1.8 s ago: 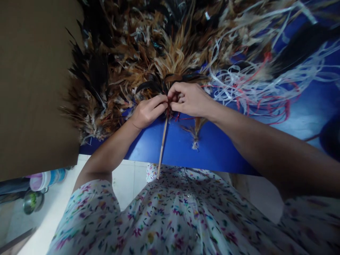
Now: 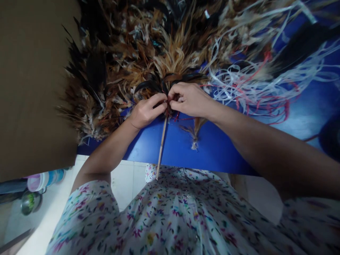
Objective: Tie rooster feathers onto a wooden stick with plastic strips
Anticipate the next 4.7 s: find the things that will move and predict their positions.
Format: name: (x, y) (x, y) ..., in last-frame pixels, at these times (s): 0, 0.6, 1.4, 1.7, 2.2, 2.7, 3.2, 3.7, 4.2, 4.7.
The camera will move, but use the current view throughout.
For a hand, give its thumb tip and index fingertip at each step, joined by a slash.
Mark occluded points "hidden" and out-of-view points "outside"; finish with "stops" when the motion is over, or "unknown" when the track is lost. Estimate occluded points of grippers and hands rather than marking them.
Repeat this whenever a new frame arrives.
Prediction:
red plastic strip: (175, 117) (176, 116) (176, 117) (176, 117) (177, 117) (176, 116) (176, 116) (177, 119) (170, 115) (167, 114)
right hand: (171, 104)/(168, 103) (172, 103)/(170, 102) (171, 104)/(170, 103) (172, 104)/(170, 103) (173, 103)/(171, 103) (173, 104)/(170, 102) (170, 103)/(169, 103) (168, 109)/(170, 103) (167, 111)/(167, 102) (165, 111)/(168, 103)

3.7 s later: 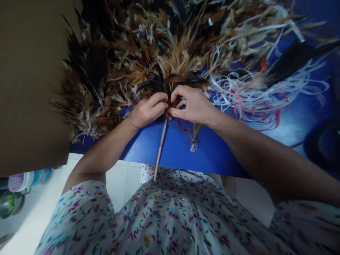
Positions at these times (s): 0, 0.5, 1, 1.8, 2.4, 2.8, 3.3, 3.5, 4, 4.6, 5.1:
wooden stick with rooster feathers: (171, 83) (171, 80) (170, 81) (171, 76) (181, 67) (178, 69) (172, 64) (170, 64) (172, 65) (171, 55) (177, 62)
red plastic strip: (177, 120) (170, 116) (167, 115) (170, 111) (177, 102) (177, 99) (179, 114) (180, 112) (181, 112) (182, 108) (181, 117)
left hand: (165, 110)/(168, 107) (165, 106)/(165, 105) (164, 104)/(164, 105) (168, 105)/(157, 100) (172, 95)/(175, 104) (175, 92)/(177, 100) (168, 87)/(168, 98) (168, 87)/(167, 96) (170, 86)/(171, 94) (169, 85)/(170, 89) (170, 88)/(169, 99)
right hand: (169, 110)/(171, 105) (167, 112)/(168, 103) (165, 112)/(169, 105) (165, 111)/(170, 104) (171, 103)/(172, 97) (174, 102)/(171, 95) (177, 100)/(172, 95) (184, 95)/(176, 92) (185, 92)/(183, 97) (189, 91)/(188, 94) (178, 94)/(177, 94)

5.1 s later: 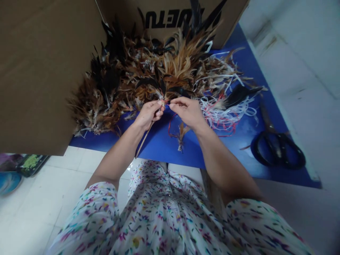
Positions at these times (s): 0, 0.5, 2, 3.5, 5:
wooden stick with rooster feathers: (170, 85) (173, 88) (180, 89) (200, 116) (171, 88)
red plastic strip: (171, 122) (171, 123) (170, 123) (177, 114) (162, 112)
left hand: (165, 100)/(163, 107) (169, 102)/(166, 110) (171, 109)/(169, 117) (170, 126)/(176, 119) (164, 108)/(160, 117)
right hand: (170, 105)/(169, 105) (170, 102)/(170, 106) (167, 103)/(171, 108) (170, 98)/(172, 94) (162, 111)/(164, 117)

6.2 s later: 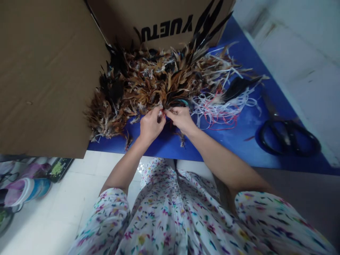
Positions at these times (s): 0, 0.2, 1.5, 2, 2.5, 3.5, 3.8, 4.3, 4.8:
wooden stick with rooster feathers: (170, 94) (167, 94) (166, 98) (170, 99) (173, 103) stops
red plastic strip: (164, 114) (166, 113) (164, 117) (170, 121) (173, 120) (172, 124) (174, 121) (168, 118) (172, 121)
left hand: (162, 116)/(163, 110) (163, 114)/(164, 114) (161, 114)/(162, 116) (169, 115)/(167, 117) (172, 116)/(171, 119) (174, 119)/(173, 120) (175, 119)/(173, 120) (175, 119)/(170, 119) (173, 120)/(169, 120)
right hand: (162, 109)/(166, 116) (162, 109)/(167, 117) (160, 112)/(168, 120) (170, 117)/(171, 120) (179, 121)/(175, 123) (169, 117)/(174, 124) (177, 117)/(175, 113) (176, 120)/(174, 123) (176, 117)/(171, 118)

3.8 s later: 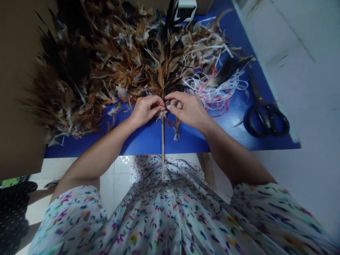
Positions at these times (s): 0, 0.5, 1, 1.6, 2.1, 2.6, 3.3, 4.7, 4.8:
red plastic strip: (164, 109) (157, 105) (162, 110) (159, 114) (158, 114) (163, 108) (163, 109) (164, 113) (164, 113)
left hand: (165, 107)/(162, 109) (166, 106)/(159, 107) (163, 108)/(158, 108) (161, 111)/(160, 111) (161, 111)/(160, 111) (160, 108)/(159, 109) (158, 108)/(158, 108) (164, 110)/(160, 110) (163, 110)/(161, 110)
right hand: (168, 104)/(164, 100) (166, 108)/(163, 111) (167, 104)/(161, 105) (163, 104)/(158, 104) (165, 105)/(161, 104) (167, 105)/(164, 106) (171, 109)/(166, 110) (166, 111)/(165, 113) (167, 111)/(165, 113)

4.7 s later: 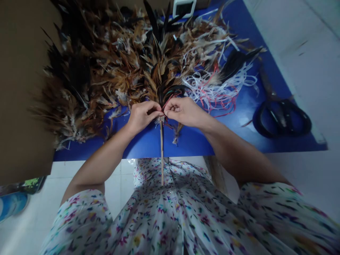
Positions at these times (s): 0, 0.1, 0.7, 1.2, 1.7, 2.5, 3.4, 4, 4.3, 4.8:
wooden stick with rooster feathers: (161, 91) (161, 91) (161, 90) (161, 89) (160, 90) (158, 87) (159, 83) (159, 84) stops
red plastic strip: (164, 115) (164, 115) (164, 115) (162, 114) (160, 115) (162, 115) (158, 115) (159, 111) stops
left hand: (164, 112)/(159, 112) (163, 112)/(161, 112) (161, 112)/(161, 114) (161, 112)/(158, 113) (164, 115)/(155, 113) (154, 110)/(155, 111) (157, 110)/(156, 111) (156, 108)/(154, 109) (156, 109)/(154, 110) (152, 110)/(153, 113)
right hand: (166, 113)/(165, 115) (166, 114)/(165, 115) (167, 109)/(161, 109) (165, 110)/(162, 113) (163, 114)/(162, 118) (162, 108)/(158, 108) (160, 105)/(155, 105) (161, 105)/(158, 106) (164, 106)/(161, 107) (166, 107)/(165, 107)

